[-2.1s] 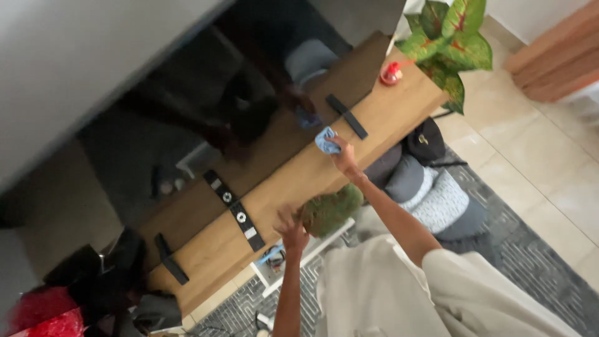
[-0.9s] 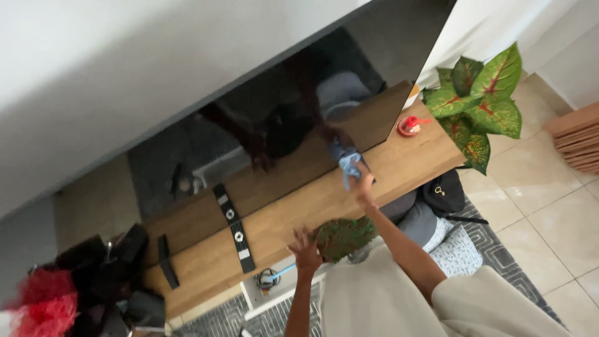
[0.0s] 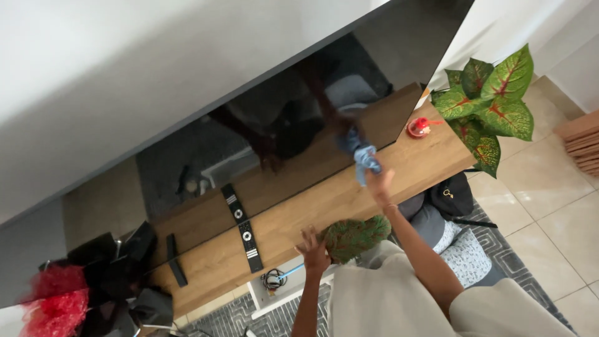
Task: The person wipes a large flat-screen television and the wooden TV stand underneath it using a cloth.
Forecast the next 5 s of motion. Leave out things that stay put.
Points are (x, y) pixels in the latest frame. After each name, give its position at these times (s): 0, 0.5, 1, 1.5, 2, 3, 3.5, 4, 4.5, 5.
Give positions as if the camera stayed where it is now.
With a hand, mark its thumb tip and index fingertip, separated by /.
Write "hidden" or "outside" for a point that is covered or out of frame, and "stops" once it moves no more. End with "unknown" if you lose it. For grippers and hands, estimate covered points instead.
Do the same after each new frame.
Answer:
light blue cloth: (366, 161) (360, 164) (355, 161) (361, 146) (360, 145) (343, 149) (339, 139) (351, 125) (358, 124) (362, 119)
left hand: (328, 257)/(328, 234) (328, 253)/(327, 231) (326, 251)/(326, 232) (323, 251)/(323, 228) (323, 249)/(322, 226) (322, 245)/(321, 222) stops
right hand: (366, 167)/(371, 157) (362, 170)/(362, 155) (359, 174)/(356, 154) (363, 153)/(364, 136) (363, 152)/(362, 136) (344, 165)/(334, 149) (339, 152)/(330, 140) (352, 138)/(343, 126) (356, 139)/(347, 125) (360, 134)/(349, 120)

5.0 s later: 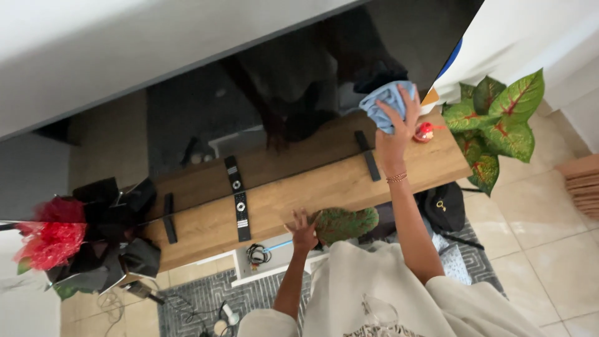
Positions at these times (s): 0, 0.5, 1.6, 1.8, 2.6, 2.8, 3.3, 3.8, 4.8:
light blue cloth: (387, 105) (386, 104) (379, 86) (399, 75) (400, 83) (400, 95) (404, 92) (418, 85) (414, 98)
left hand: (319, 233)/(320, 212) (321, 233)/(322, 212) (322, 234)/(322, 214) (320, 236)/(322, 215) (315, 238)/(317, 217) (314, 235)/(316, 217) (312, 239)/(315, 219) stops
right hand: (382, 120)/(375, 103) (379, 117)/(372, 105) (368, 101)/(360, 96) (387, 88)/(379, 82) (393, 102)/(380, 88) (391, 115)/(379, 102) (394, 106)/(385, 98) (408, 102)/(401, 88) (406, 112)/(399, 101)

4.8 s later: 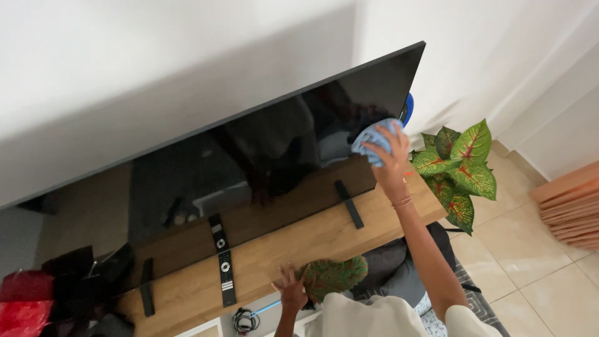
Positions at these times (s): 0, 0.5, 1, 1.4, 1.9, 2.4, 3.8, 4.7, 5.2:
light blue cloth: (376, 140) (368, 143) (380, 132) (392, 122) (388, 130) (379, 141) (383, 157) (382, 159) (375, 156)
right hand: (372, 153)/(364, 144) (367, 158)/(358, 148) (377, 143)/(370, 134) (387, 134)/(382, 123) (385, 146)/(377, 133) (379, 157)/(370, 144) (379, 165)/(377, 157) (384, 173)/(376, 161) (376, 169)/(367, 161)

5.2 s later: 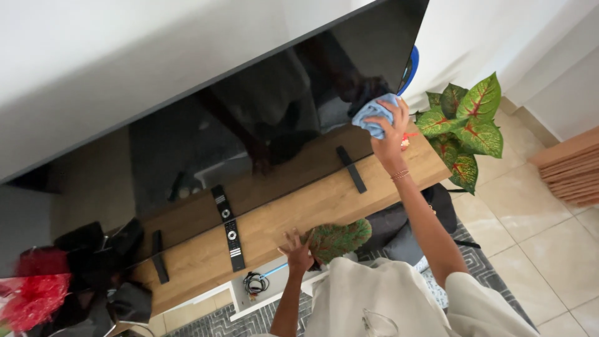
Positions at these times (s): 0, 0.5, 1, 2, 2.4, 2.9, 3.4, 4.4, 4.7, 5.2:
light blue cloth: (375, 114) (381, 106) (383, 120) (365, 129) (381, 129) (371, 142) (368, 139) (375, 148) (370, 144) (378, 148)
right hand: (376, 129)/(366, 120) (382, 123)/(373, 112) (387, 131)/(386, 113) (369, 141)/(363, 124) (384, 136)/(381, 121) (373, 152)/(370, 136) (370, 149)/(366, 134) (380, 157)/(374, 142) (371, 151)/(370, 137) (381, 157)/(378, 143)

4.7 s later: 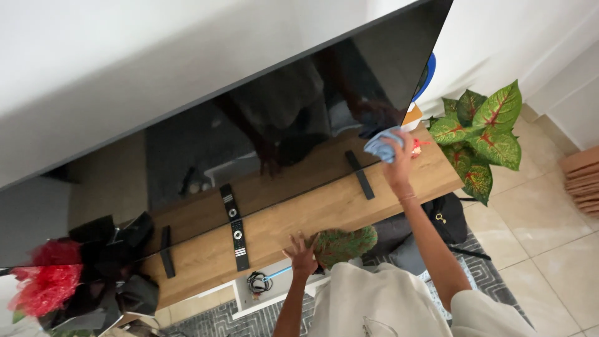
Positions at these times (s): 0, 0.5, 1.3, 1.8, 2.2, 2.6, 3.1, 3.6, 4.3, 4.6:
light blue cloth: (383, 145) (391, 149) (385, 155) (374, 163) (384, 155) (383, 158) (376, 164) (361, 173) (356, 179) (359, 170)
right hand: (383, 152)/(383, 138) (393, 158)/(390, 144) (387, 162)/(385, 148) (374, 170)/(372, 159) (385, 160)/(385, 150) (384, 164)/(386, 153) (378, 174)/(378, 158) (361, 180)/(362, 166) (357, 187)/(347, 174) (366, 177)/(360, 164)

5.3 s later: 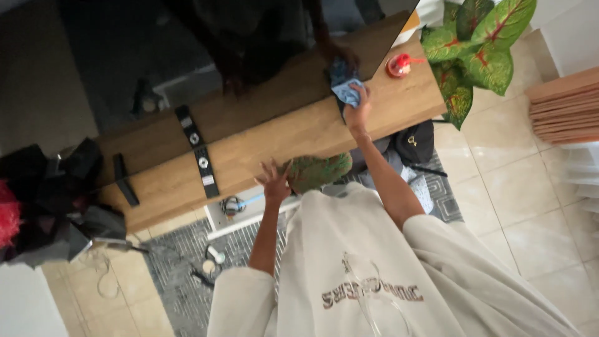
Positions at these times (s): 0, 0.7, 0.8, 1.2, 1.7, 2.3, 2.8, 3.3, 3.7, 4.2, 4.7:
light blue cloth: (347, 93) (313, 103) (310, 104) (339, 91) (337, 86) (360, 75) (376, 48) (360, 68) (333, 88) (331, 89) (378, 45)
left hand: (292, 188)/(292, 163) (290, 184)/(288, 159) (289, 184)/(288, 159) (286, 185)/(286, 159) (284, 182)/(285, 156) (284, 183)/(284, 158) stops
right hand: (351, 99)/(352, 85) (317, 109)/(316, 94) (314, 109)/(313, 95) (340, 92)/(346, 80) (336, 88)/(344, 77) (360, 78)/(371, 67) (377, 53)/(388, 36) (357, 74)/(366, 60) (334, 93)/(341, 79) (331, 91)/(338, 81) (376, 50)/(391, 29)

